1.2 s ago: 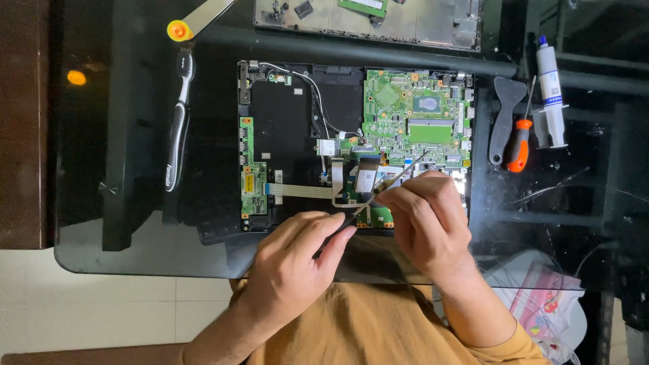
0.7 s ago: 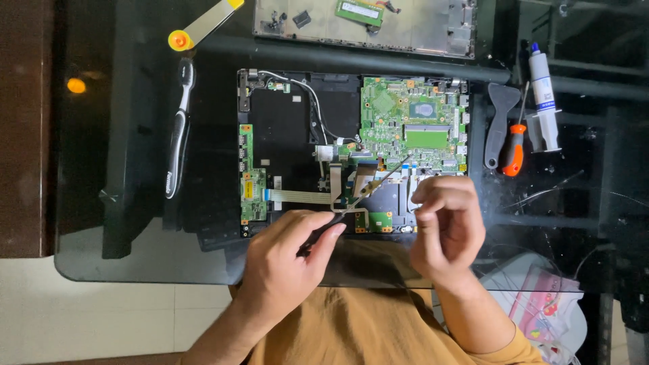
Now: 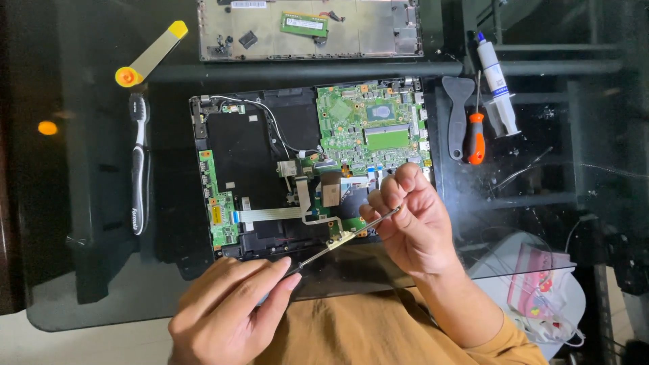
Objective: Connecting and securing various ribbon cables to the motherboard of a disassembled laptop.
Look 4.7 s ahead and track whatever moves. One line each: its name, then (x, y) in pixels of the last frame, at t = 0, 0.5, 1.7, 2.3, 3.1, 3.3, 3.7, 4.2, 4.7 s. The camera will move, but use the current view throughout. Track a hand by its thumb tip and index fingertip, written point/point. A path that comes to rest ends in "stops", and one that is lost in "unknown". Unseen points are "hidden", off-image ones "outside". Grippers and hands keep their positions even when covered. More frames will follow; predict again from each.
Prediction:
black-handled screwdriver with yellowish tape on its shaft: (340, 241) (334, 240) (223, 209) (231, 189) (242, 178) (244, 178) hidden hidden hidden
left hand: (295, 276)/(288, 263) (285, 279)/(280, 261) (176, 239)/(175, 242) (176, 193)/(190, 210) (193, 180)/(199, 190) (190, 182)/(204, 186) (245, 165)/(236, 197) (261, 149)/(256, 180) (276, 140)/(272, 167)
right hand: (394, 211)/(406, 193) (388, 206)/(412, 198) (296, 225)/(288, 172) (290, 227)/(280, 172) (292, 227)/(282, 172) (292, 228)/(282, 173) (294, 228)/(290, 176) (295, 223)/(298, 179) (299, 219)/(292, 180)

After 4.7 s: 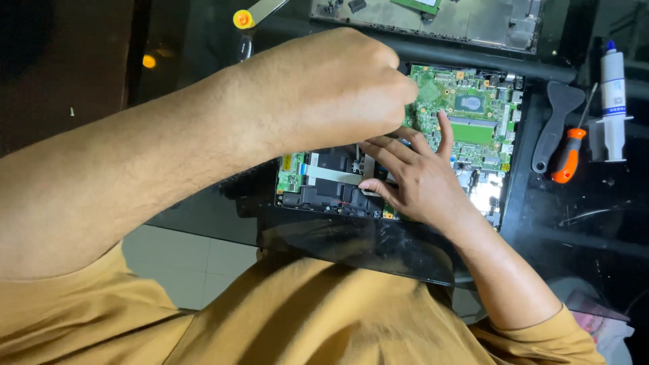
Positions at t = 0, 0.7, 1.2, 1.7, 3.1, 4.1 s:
left hand: (368, 97)/(358, 120) (342, 77)/(330, 101) (347, 108)/(330, 113) (341, 103)/(324, 128) (254, 152)/(248, 142) (358, 115)/(352, 99)
right hand: (361, 182)/(363, 144) (360, 184)/(359, 139) (358, 186)/(359, 138) (359, 185)/(361, 138) (366, 113)/(368, 78) (355, 111)/(374, 84)

